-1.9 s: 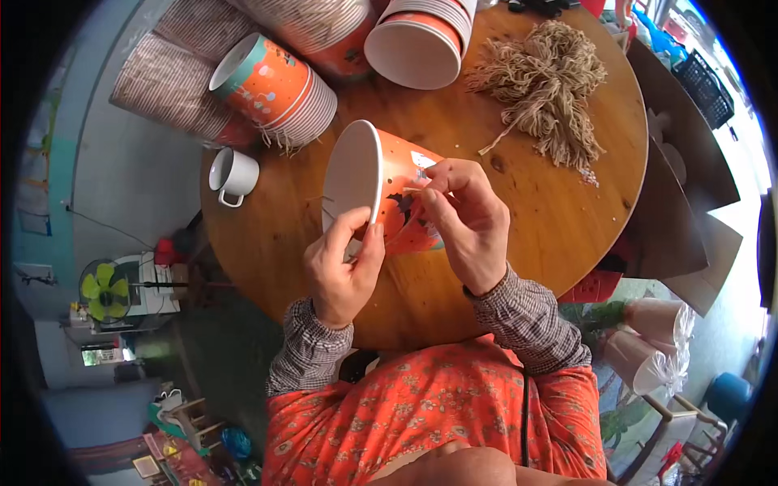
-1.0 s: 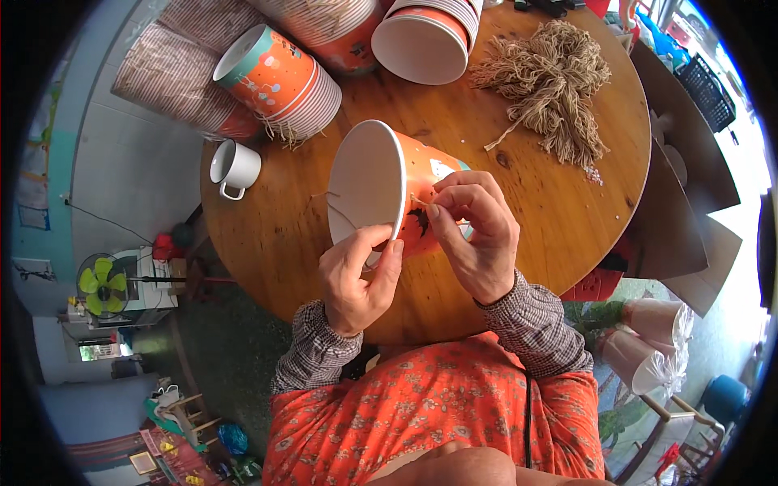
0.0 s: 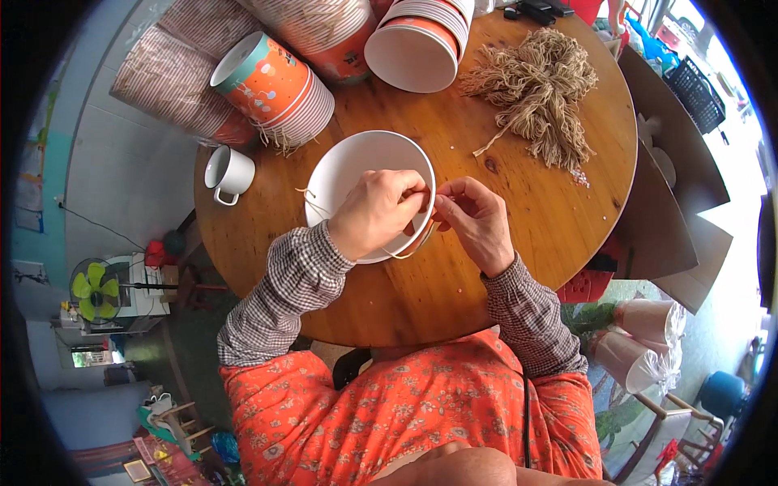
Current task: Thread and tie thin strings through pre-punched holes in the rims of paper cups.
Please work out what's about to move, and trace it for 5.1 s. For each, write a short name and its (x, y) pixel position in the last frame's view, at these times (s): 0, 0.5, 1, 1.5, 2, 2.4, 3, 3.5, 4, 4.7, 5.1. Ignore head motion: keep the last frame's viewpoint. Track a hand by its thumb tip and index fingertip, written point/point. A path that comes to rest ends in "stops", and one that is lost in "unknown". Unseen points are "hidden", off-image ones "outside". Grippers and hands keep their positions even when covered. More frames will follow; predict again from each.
orange patterned paper cup: (371, 194) (368, 201) (366, 196) (365, 198) (363, 194) (354, 186) (382, 164) (373, 162) (369, 164) (363, 166) (362, 164)
thin tan string: (415, 247) (415, 240) (427, 188) (420, 180) (415, 170) (403, 179) (393, 184) (389, 188) (381, 172) (389, 193) (386, 189)
left hand: (422, 194)/(422, 197) (414, 184)/(412, 186) (405, 258)/(410, 249) (389, 149)/(406, 158) (407, 170)/(417, 168) (390, 176)/(397, 180) (383, 184)/(384, 187) (382, 183)/(386, 190) (374, 176)/(372, 189) (381, 190)/(379, 180) (376, 181)/(367, 178)
right hand: (437, 197)/(436, 196) (428, 194)/(425, 180) (441, 171)/(439, 166) (429, 169)/(432, 160) (414, 159)/(411, 149) (407, 211)/(412, 196) (403, 197)/(407, 190) (403, 198)/(408, 191) (386, 198)/(392, 187) (397, 181)/(397, 171) (400, 174)/(399, 164)

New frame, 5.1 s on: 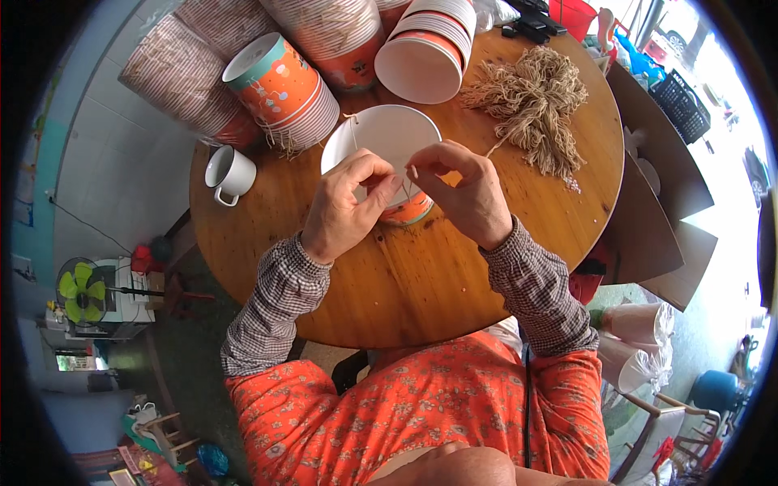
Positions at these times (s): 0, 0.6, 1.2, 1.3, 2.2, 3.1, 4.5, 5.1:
left hand: (395, 180)/(387, 176) (410, 179)/(410, 173) (393, 176)/(392, 172) (398, 182)/(395, 182) (405, 176)/(410, 184) (407, 191)/(408, 186) (405, 186)/(398, 185) (399, 176)/(414, 177)
right hand: (418, 174)/(417, 165) (410, 167)/(411, 157) (420, 174)/(421, 164) (421, 172)/(420, 162) (418, 211)/(409, 200) (418, 195)/(421, 183) (426, 167)/(428, 158) (419, 186)/(420, 173)

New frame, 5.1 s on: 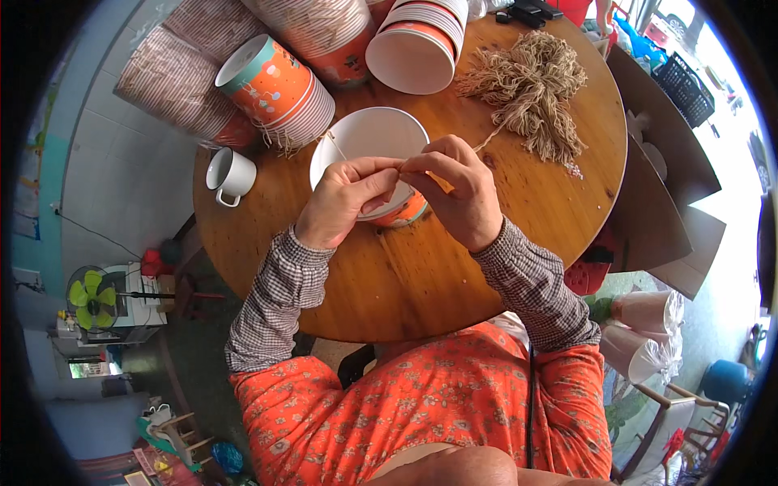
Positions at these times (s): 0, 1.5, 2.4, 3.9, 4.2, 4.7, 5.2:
orange patterned paper cup: (372, 165) (375, 163) (387, 180) (359, 173) (357, 172) (356, 174) (346, 167)
thin tan string: (397, 173) (405, 170) (374, 214) (354, 203) (348, 197) (337, 200) (337, 186)
left hand: (390, 168)/(406, 169) (398, 159)/(395, 171) (371, 216)/(367, 209) (335, 203)/(340, 199) (337, 201)/(343, 200) (339, 209)/(341, 204) (329, 201)/(337, 205)
right hand: (411, 177)/(410, 165) (417, 186)/(421, 174) (383, 233)/(389, 219) (366, 207)/(368, 199) (357, 213)/(364, 197) (341, 197)/(338, 193) (368, 208)/(343, 189)

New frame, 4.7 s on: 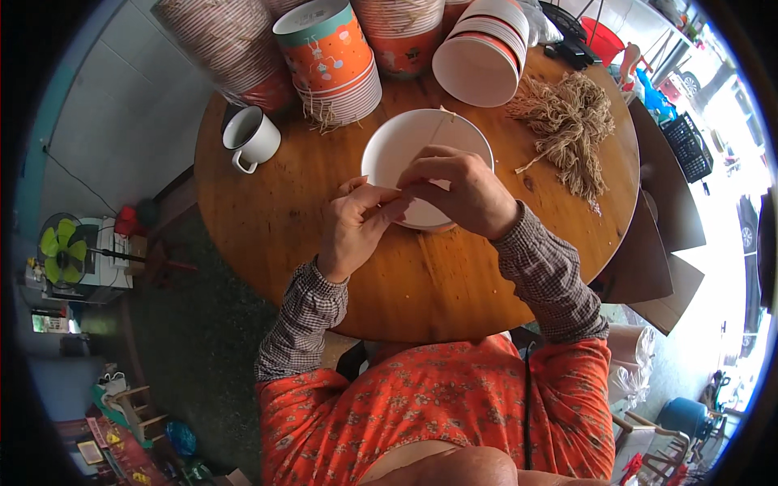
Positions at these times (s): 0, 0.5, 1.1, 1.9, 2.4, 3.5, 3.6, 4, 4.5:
orange patterned paper cup: (427, 168) (419, 158) (428, 161) (429, 165) (430, 164) (444, 170) (445, 170) (447, 172) (460, 178)
thin tan string: (405, 190) (403, 176) (420, 180) (414, 177) (426, 173) (442, 166) (441, 186) (437, 168) (447, 170)
left hand: (402, 200)/(401, 195) (396, 189)/(397, 195) (406, 190)/(407, 191) (406, 200)/(407, 197) (412, 196)/(408, 195) (412, 195)/(421, 193) (414, 199)/(423, 197) (428, 209)/(434, 206) (432, 204)/(449, 181)
right hand: (416, 188)/(412, 183) (429, 205)/(407, 179) (437, 181)/(432, 172) (426, 175)/(422, 166) (440, 164)/(442, 156) (455, 184)/(462, 179) (449, 188)/(455, 185) (454, 151)/(461, 146) (463, 164)/(470, 158)

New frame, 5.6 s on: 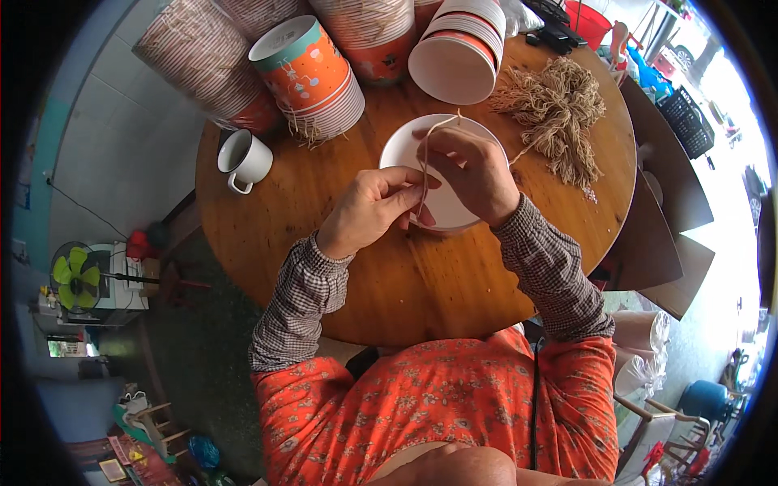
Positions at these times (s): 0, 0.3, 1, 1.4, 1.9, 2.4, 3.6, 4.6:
thin tan string: (425, 164) (416, 165) (410, 182) (428, 177) (429, 183) (419, 183) (417, 181) (414, 198)
left hand: (421, 187)/(436, 185) (420, 174)/(431, 173) (398, 181)/(397, 183) (405, 189)/(414, 191) (421, 197)/(417, 192) (408, 186)/(409, 185) (403, 175)/(401, 177) (400, 205)/(397, 204)
right hand: (431, 156)/(429, 149) (428, 163)/(425, 158) (422, 178)/(417, 172) (431, 203)/(431, 200) (431, 194)/(439, 190) (426, 194)/(428, 182) (430, 183)/(429, 176) (427, 201)/(423, 191)

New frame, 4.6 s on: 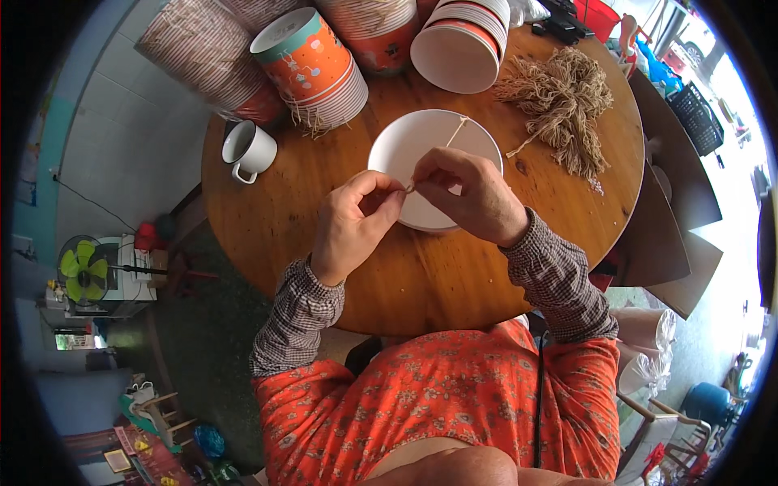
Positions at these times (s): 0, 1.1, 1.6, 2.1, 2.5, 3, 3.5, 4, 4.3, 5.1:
orange patterned paper cup: (434, 170) (421, 197) (425, 204) (421, 205) (424, 210) (428, 214) (485, 200) (497, 196) (484, 193) (413, 134)
thin tan string: (412, 186) (408, 198) (406, 201) (411, 205) (416, 199) (434, 209) (468, 194) (460, 219) (479, 199) (380, 169)
left hand: (398, 193)/(395, 191) (384, 202)/(387, 195) (393, 204)/(392, 199) (399, 206)/(397, 203) (399, 206)/(395, 205) (416, 218)/(411, 214) (420, 226)/(412, 222) (445, 229)/(443, 221) (438, 235)/(436, 231) (370, 168)/(363, 162)
right hand: (425, 189)/(422, 178) (433, 204)/(427, 187) (426, 198)/(422, 192) (429, 205)/(425, 195) (440, 194)/(442, 188) (455, 208)/(448, 178) (544, 158)/(543, 146) (469, 221)/(474, 213) (467, 218)/(474, 213) (458, 256)/(447, 236)

